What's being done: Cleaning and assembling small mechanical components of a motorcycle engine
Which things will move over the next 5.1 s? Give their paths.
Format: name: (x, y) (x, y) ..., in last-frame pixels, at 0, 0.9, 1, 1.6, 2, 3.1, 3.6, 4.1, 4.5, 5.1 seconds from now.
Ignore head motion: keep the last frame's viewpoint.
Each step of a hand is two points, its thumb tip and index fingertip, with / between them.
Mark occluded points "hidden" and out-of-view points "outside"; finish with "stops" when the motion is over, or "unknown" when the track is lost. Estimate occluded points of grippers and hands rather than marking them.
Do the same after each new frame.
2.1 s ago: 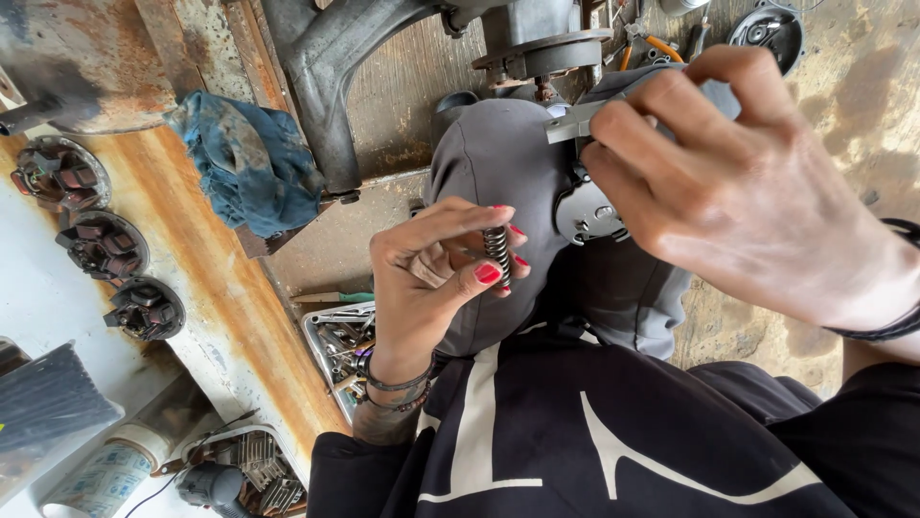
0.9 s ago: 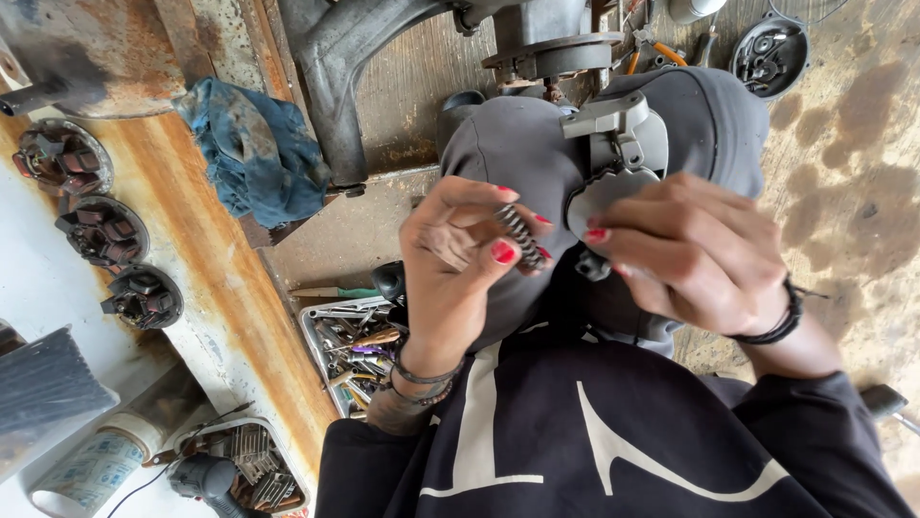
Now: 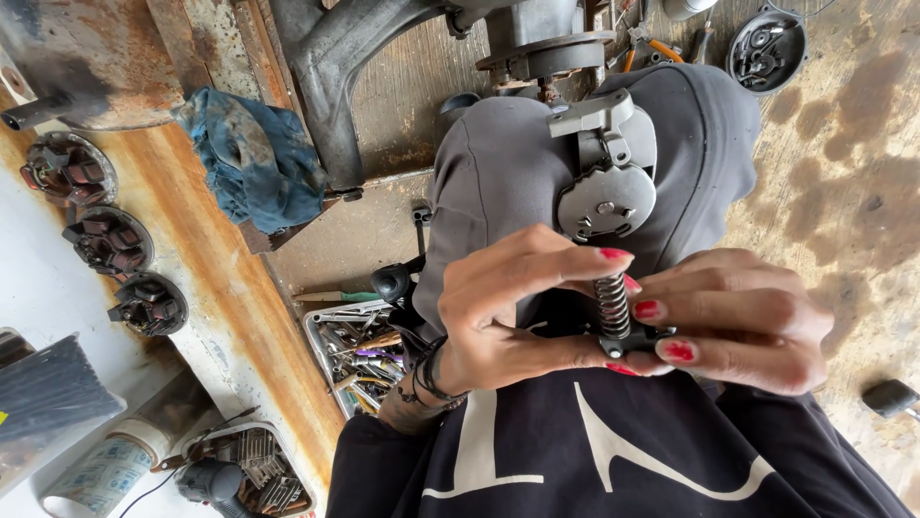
small steel coil spring: (612, 305) (623, 317) (621, 325) (631, 320) (648, 342) (601, 222) (598, 177) (594, 169) (610, 180) hidden
small black metal lever arm: (632, 342) (631, 349) (643, 350) (650, 355) (705, 388) hidden hidden hidden hidden hidden
left hand: (627, 360)/(615, 259) (622, 368)/(630, 278) (622, 370)/(632, 288) (629, 373)/(635, 279) (615, 351)/(601, 315) (596, 219)/(607, 185) (584, 212)/(592, 116) (594, 200)/(607, 117) (592, 174)/(614, 122) (612, 195)/(630, 123)
right hand: (633, 364)/(679, 358) (645, 359)/(668, 342) (647, 362)/(677, 324) (654, 365)/(656, 362) (715, 379)/(715, 361) (588, 247)/(635, 220) (591, 202)/(630, 191) (589, 190)/(621, 181) (619, 208)/(637, 204) (633, 222)/(682, 186)

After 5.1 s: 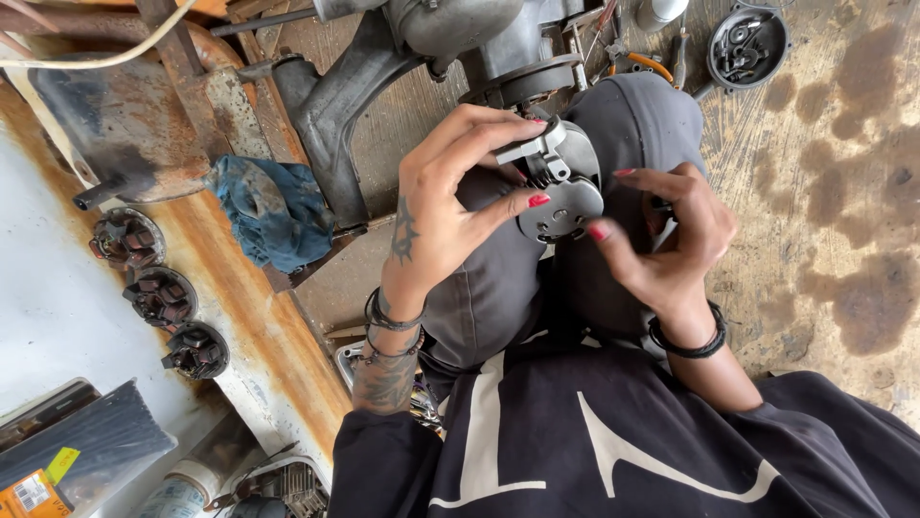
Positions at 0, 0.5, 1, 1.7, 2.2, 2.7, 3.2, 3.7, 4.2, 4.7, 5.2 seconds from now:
small steel coil spring: hidden hidden (460, 244) (511, 229) (590, 196) (590, 206) (676, 185) (741, 147) (689, 148) (624, 315) (618, 306)
grey gear selector housing with notched disc: (558, 180) (558, 168) (635, 179) (588, 210) (605, 175) (603, 164) (608, 190) (609, 181) (612, 190) stops
small black metal lever arm: hidden hidden hidden hidden hidden hidden (727, 193) (781, 154) (739, 151) (684, 338) (649, 268)
left hand: (549, 192)/(543, 127) (518, 192)/(527, 96) (457, 242)/(447, 210) (496, 235)/(482, 214) (580, 222)/(573, 213) (586, 222)/(567, 200) (594, 260)/(570, 190) (593, 249)/(565, 184) (590, 253)/(565, 191) stops
right hand: (585, 215)/(624, 177) (544, 230)/(608, 178) (760, 172)/(648, 132) (636, 263)/(609, 167) (650, 236)/(635, 136) (605, 219)/(620, 199) (699, 182)/(720, 178) (762, 163)/(755, 155) (716, 150)/(717, 141) (638, 316)/(646, 293) (632, 308)/(647, 292)

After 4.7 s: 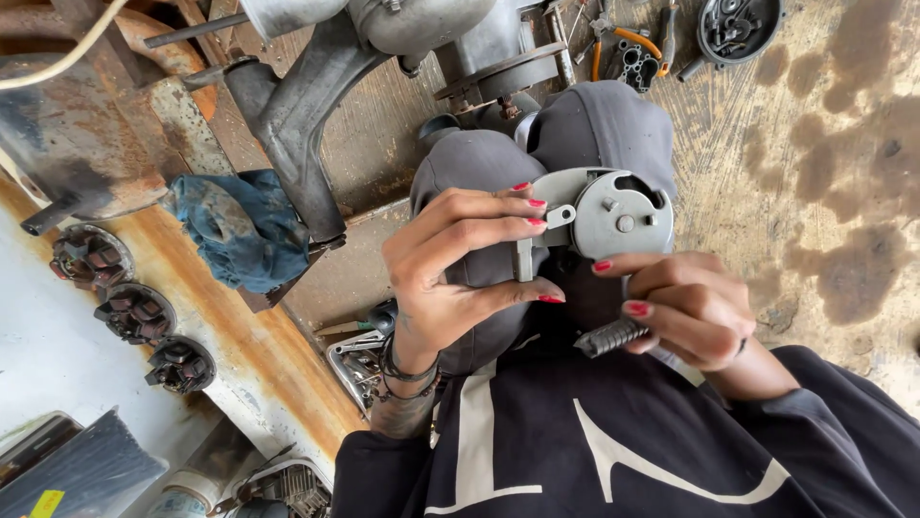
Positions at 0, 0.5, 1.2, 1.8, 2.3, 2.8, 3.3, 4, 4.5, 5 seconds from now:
small steel coil spring: (611, 337) (606, 326) (559, 251) (558, 245) (546, 243) (572, 245) (595, 246) stops
grey gear selector housing with notched disc: (592, 216) (596, 221) (600, 211) (603, 207) (596, 204) (599, 220) (600, 231) (605, 236) stops
small black metal lever arm: (673, 361) (636, 286) hidden hidden hidden hidden (634, 258) (613, 228) (619, 246) (612, 254)
left hand: (571, 293)/(540, 229) (570, 294)/(538, 229) (570, 292)/(541, 234) (571, 293)/(540, 234) (566, 279)/(541, 230) (557, 243)/(560, 232) (563, 236)/(570, 225) (558, 217)/(576, 215) (559, 219)/(572, 216) (565, 225)/(575, 216)
right hand: (625, 339)/(633, 311) (619, 328)/(635, 311) (587, 243)/(594, 240) (575, 248)/(594, 241) (566, 237)/(581, 230) (638, 250)/(624, 195) (640, 268)/(659, 246) (627, 242)/(642, 229) (640, 272)/(645, 257) (631, 251)/(633, 249)

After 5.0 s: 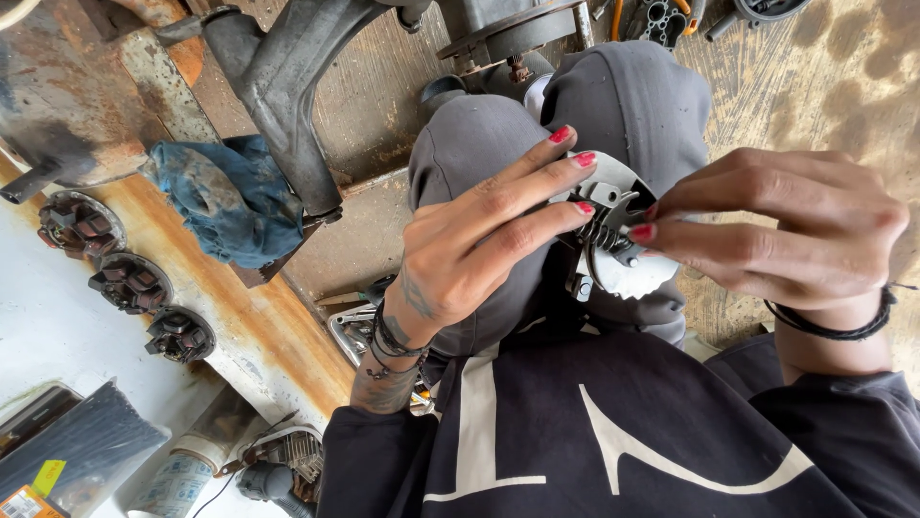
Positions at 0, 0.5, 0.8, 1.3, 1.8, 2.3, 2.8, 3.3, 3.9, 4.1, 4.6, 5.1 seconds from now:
small steel coil spring: (602, 235) (600, 240) (605, 221) (606, 216) (602, 206) (591, 193) (582, 193) (588, 163) (580, 192) (586, 200) (588, 210) (582, 210)
grey gear selector housing with notched disc: (615, 230) (612, 232) (613, 227) (603, 220) (598, 221) (591, 215) (588, 215) (595, 212) (589, 212) (593, 213) (598, 219) (596, 223)
small black metal lever arm: (627, 245) (620, 250) (625, 236) (619, 230) (621, 235) (605, 223) (598, 223) (609, 198) (602, 222) (606, 232) (613, 231) (614, 218)
left hand: (575, 213)/(587, 205) (577, 217)/(591, 209) (572, 201)/(589, 191) (561, 181)/(591, 173) (574, 201)/(582, 147) (552, 190)/(565, 139) (545, 180)/(557, 129) (549, 158)/(565, 107) (598, 240)/(570, 128) (601, 248)/(580, 134) (607, 249)/(585, 149) (601, 250)/(577, 156)
right hand: (648, 241)/(651, 240) (637, 244)/(644, 242) (627, 238)/(652, 231) (639, 236)/(640, 242) (623, 248)/(648, 224) (613, 238)/(643, 219) (617, 233)/(643, 217) (613, 217)/(652, 197) (626, 231)/(649, 220) (630, 236)/(634, 222) (616, 242)/(633, 181) (609, 248)/(601, 169)

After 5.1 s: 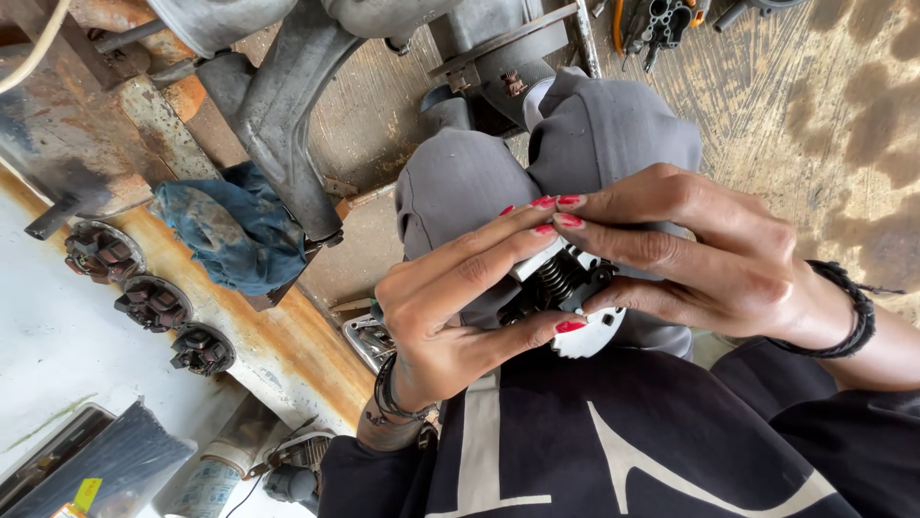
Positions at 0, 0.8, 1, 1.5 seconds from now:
right hand: (588, 312)/(576, 236) (578, 295)/(573, 229) (581, 293)/(580, 224) (575, 305)/(577, 220)

